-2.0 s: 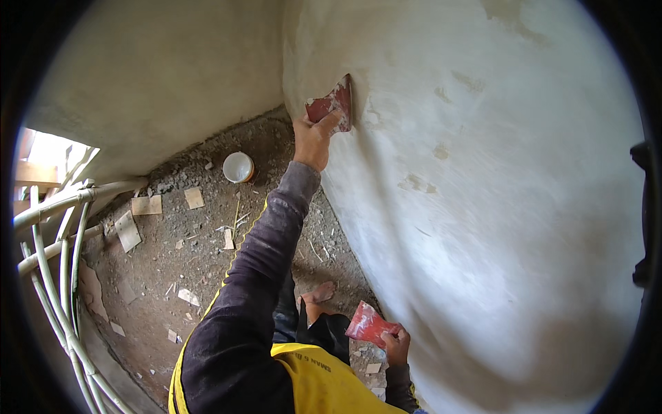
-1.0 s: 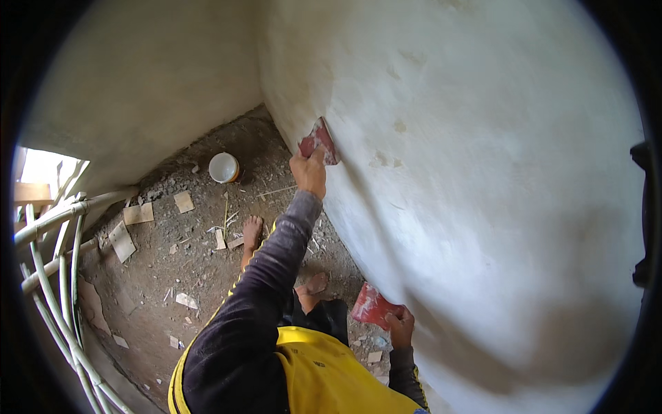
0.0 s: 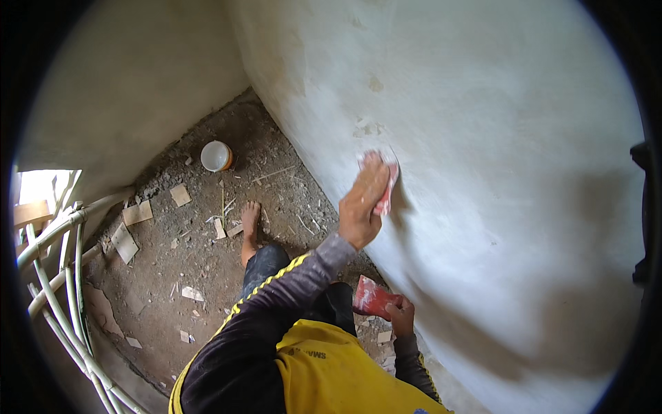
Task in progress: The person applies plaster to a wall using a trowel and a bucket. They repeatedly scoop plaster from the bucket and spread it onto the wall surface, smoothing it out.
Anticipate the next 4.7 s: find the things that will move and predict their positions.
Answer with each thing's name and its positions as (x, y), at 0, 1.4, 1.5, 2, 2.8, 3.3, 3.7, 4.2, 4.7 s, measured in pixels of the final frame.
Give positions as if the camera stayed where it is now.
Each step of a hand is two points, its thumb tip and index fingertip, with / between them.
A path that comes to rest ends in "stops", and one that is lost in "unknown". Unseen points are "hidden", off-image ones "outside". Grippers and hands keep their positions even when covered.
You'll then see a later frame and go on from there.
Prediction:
red scraper heavily crusted with plaster: (383, 180) (224, 174) (211, 169) (215, 151) (217, 156) (215, 160) (205, 137) (234, 82) (270, 77)
red scraper with light plaster streaks: (373, 299) (335, 278) (320, 274) (295, 256) (292, 253) (288, 249) (296, 250) (299, 244) (304, 249)
left hand: (373, 194)/(380, 166) (222, 181)/(222, 176) (210, 177)/(209, 171) (215, 148)/(213, 152) (217, 159)/(218, 153) (211, 165)/(212, 160) (203, 144)/(203, 139) (232, 89)/(233, 83) (266, 85)/(266, 74)
right hand: (389, 304)/(391, 302) (352, 281)/(351, 277) (334, 273)/(334, 270) (307, 255)/(307, 252) (303, 251)/(304, 249) (300, 247)/(302, 246) (307, 249)/(309, 247) (312, 246)/(312, 243) (316, 252)/(317, 249)

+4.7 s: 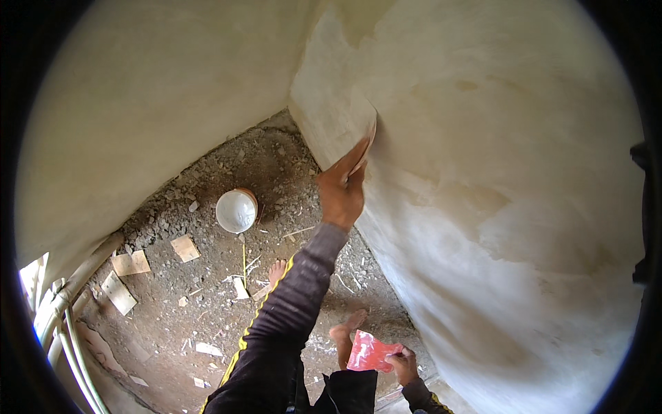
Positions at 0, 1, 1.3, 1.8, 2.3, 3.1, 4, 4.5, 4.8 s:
red scraper heavily crusted with plaster: (365, 145) (320, 158) (357, 164) (338, 154) (360, 182) (341, 179) (435, 231) (323, 180) (315, 169)
red scraper with light plaster streaks: (372, 353) (386, 357) (383, 361) (389, 358) (394, 357) (397, 359) (412, 361) (405, 366) (405, 364)
left hand: (356, 157)/(358, 135) (323, 163)/(321, 155) (345, 177)/(344, 167) (341, 161)/(339, 150) (364, 194)/(359, 179) (341, 183)/(337, 176) (427, 247)/(427, 229) (323, 183)/(322, 183) (314, 170)/(304, 166)
right hand: (387, 358)/(387, 354) (401, 361)/(401, 358) (399, 364)/(400, 361) (405, 362)/(406, 358) (409, 361)/(412, 358) (413, 363)/(416, 359) (428, 364)/(430, 360) (421, 371)/(423, 366) (419, 368)/(422, 365)

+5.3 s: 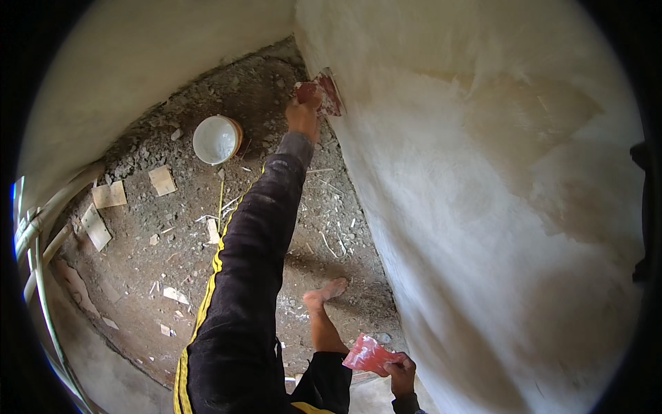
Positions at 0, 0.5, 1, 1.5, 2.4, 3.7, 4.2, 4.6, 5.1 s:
red scraper heavily crusted with plaster: (322, 95) (333, 98) (361, 98) (497, 126) (401, 114) (424, 141) (525, 225) (525, 187) (459, 194)
red scraper with light plaster streaks: (369, 356) (376, 357) (387, 360) (387, 362) (390, 371) (403, 366) (403, 371) (415, 371) (420, 376)
left hand: (318, 93)/(315, 88) (328, 97)/(325, 90) (361, 102)/(353, 90) (486, 180)/(494, 138) (405, 128)/(406, 113) (423, 155)/(424, 147) (517, 255)/(531, 216) (505, 219)/(538, 175) (455, 194)/(454, 174)
right hand: (387, 365)/(390, 361) (393, 366)/(399, 365) (404, 368)/(407, 366) (404, 371)/(405, 367) (406, 379)/(409, 376) (419, 375)/(421, 370) (419, 379)/(421, 374) (431, 382)/(432, 374) (435, 386)/(436, 381)

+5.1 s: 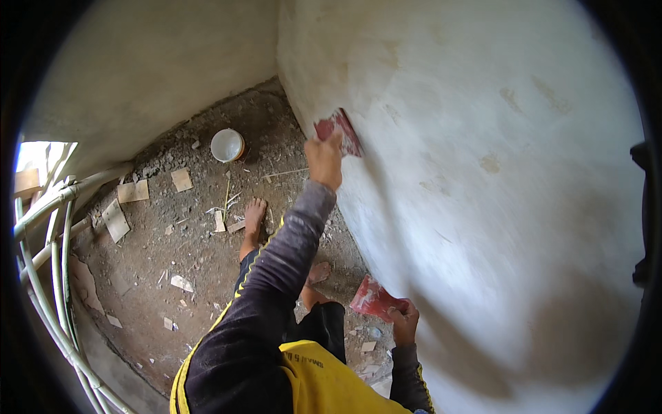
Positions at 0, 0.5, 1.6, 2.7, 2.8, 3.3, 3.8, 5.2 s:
red scraper heavily crusted with plaster: (340, 134) (346, 74) (171, 174) (208, 131) (206, 119) (144, 174) hidden hidden
red scraper with light plaster streaks: (375, 300) (369, 295) (345, 301) (367, 322) (351, 306) (323, 296) (326, 301) (309, 312)
left hand: (336, 132)/(337, 126) (339, 66)/(345, 59) (169, 170)/(171, 166) (198, 123)/(205, 120) (199, 108)/(208, 106) (400, 203)/(393, 209) unknown
right hand: (392, 310)/(392, 307) (386, 307)/(389, 308) (352, 317)/(359, 307) (364, 354)/(384, 336) (347, 331)/(362, 320) (329, 325)/(338, 325) (331, 326)/(338, 326) (297, 329)/(304, 326)

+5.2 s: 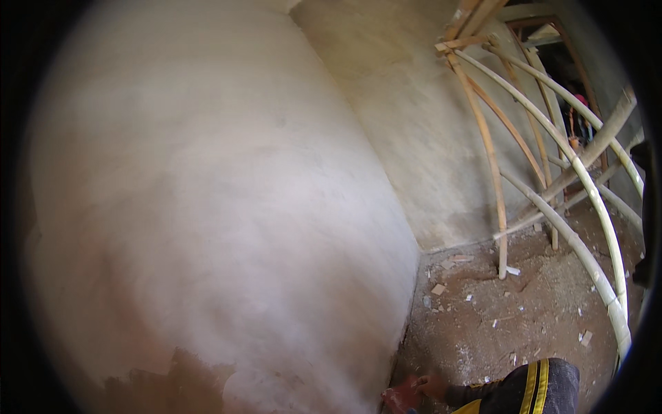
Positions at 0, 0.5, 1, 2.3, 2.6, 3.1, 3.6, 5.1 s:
red scraper with light plaster streaks: (402, 395) (396, 241) hidden hidden hidden hidden outside outside
left hand: (242, 232)/(247, 230) outside unknown
right hand: (415, 391)/(413, 389) (423, 250)/(424, 246) (334, 286)/(322, 275) (349, 376)/(338, 369) (352, 372)/(341, 364) (346, 349)/(333, 337) outside outside

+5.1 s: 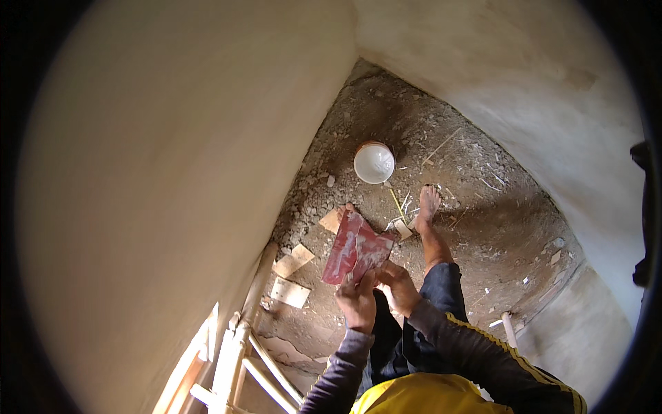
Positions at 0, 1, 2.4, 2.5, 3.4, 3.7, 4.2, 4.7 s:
red scraper heavily crusted with plaster: (371, 248) (330, 251) (389, 177) (390, 177) (383, 180) (375, 175) (368, 171) (366, 167)
red scraper with light plaster streaks: (342, 250) (312, 232) (319, 228) (319, 210) (352, 200) stops
left hand: (369, 275)/(367, 269) (323, 272)/(322, 262) (303, 240)/(298, 236) (304, 222)/(301, 219) (344, 184)/(343, 185) stops
right hand: (373, 276)/(371, 276) (342, 264)/(334, 256) (394, 171)/(397, 167) (392, 169)/(395, 166) (377, 166)/(378, 165) (378, 164)/(379, 166) (374, 164)/(373, 157) (369, 166)/(372, 158)

